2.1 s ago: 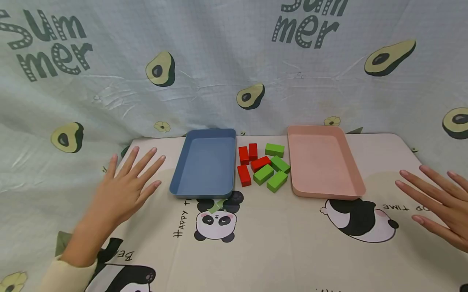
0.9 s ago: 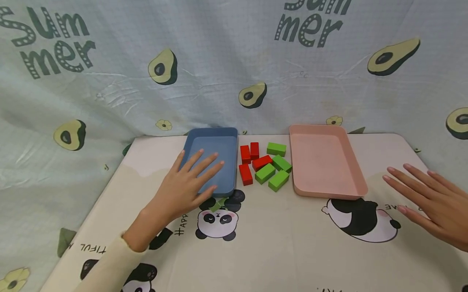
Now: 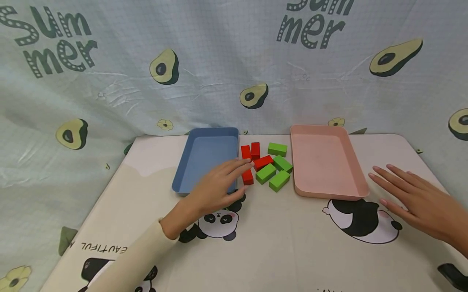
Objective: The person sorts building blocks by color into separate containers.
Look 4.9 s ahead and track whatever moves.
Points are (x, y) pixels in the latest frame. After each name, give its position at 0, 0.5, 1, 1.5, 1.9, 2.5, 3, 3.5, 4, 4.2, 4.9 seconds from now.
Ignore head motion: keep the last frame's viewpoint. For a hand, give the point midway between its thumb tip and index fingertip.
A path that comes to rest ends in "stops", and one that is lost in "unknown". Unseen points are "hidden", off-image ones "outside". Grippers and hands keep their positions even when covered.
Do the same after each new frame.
green block: (279, 181) (279, 181) (279, 181) (279, 181) (281, 185) (287, 189) (286, 201) (286, 197) (280, 178) (277, 174) (278, 167)
left hand: (247, 177) (260, 177) (266, 181) (274, 183) (278, 187) (286, 188) (281, 199) (283, 195) (274, 177) (272, 173) (273, 166)
right hand: (370, 191) (360, 189) (358, 181) (355, 172) stops

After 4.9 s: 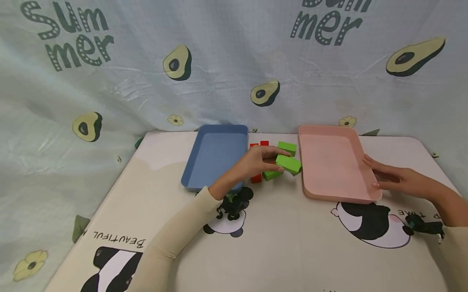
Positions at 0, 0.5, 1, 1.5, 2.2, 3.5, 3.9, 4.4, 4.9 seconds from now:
green block: (289, 165) (295, 163) (302, 160) (310, 160) (323, 156) (327, 157) (332, 158) (333, 157) (337, 158)
left hand: (284, 164) (290, 162) (297, 160) (306, 159) (318, 155) (322, 155) (325, 156) (327, 154) (332, 156)

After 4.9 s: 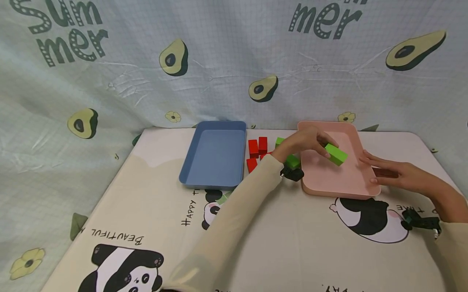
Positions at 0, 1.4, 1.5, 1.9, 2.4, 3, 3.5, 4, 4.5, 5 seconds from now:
green block: (336, 154) (351, 168) (352, 169) (352, 175) stops
left hand: (331, 152) (345, 165) (347, 167) (348, 171) (346, 169) (319, 162) (293, 163) (278, 164) (269, 164) (268, 169)

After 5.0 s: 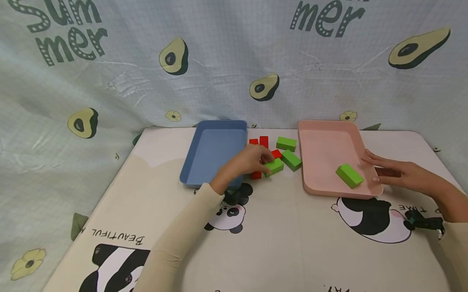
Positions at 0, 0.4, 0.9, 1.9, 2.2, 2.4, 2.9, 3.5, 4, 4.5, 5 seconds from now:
green block: (273, 167) (279, 174) (280, 176) (285, 182) (289, 178) (290, 176) (292, 172) (294, 169) (295, 169) (300, 168) (306, 167)
left hand: (269, 169) (274, 175) (277, 174) (281, 180) (285, 178) (286, 176) (290, 172) (290, 170) (292, 169) (297, 168) (302, 166)

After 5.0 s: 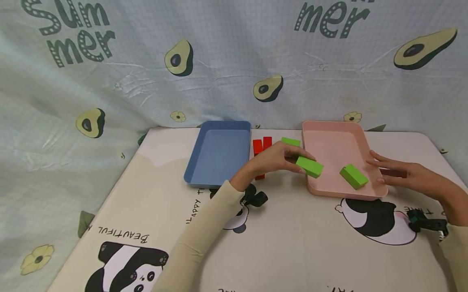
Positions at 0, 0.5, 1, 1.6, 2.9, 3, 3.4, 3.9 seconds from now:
green block: (310, 167) (314, 165) (316, 166) (319, 163) (327, 159) (328, 159) (332, 159) (333, 158)
left hand: (306, 166) (309, 164) (310, 166) (314, 163) (323, 159) (323, 159) (328, 158) (328, 156)

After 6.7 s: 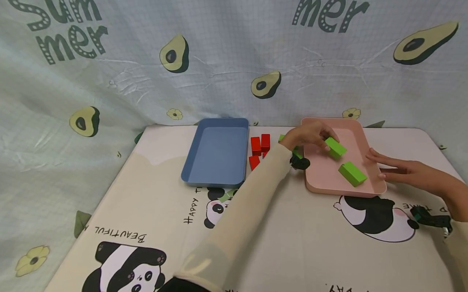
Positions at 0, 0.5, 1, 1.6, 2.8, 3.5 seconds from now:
green block: (336, 148) (341, 149) (345, 151) (344, 152) stops
left hand: (330, 146) (335, 147) (340, 150) (339, 150) (337, 147) (305, 140)

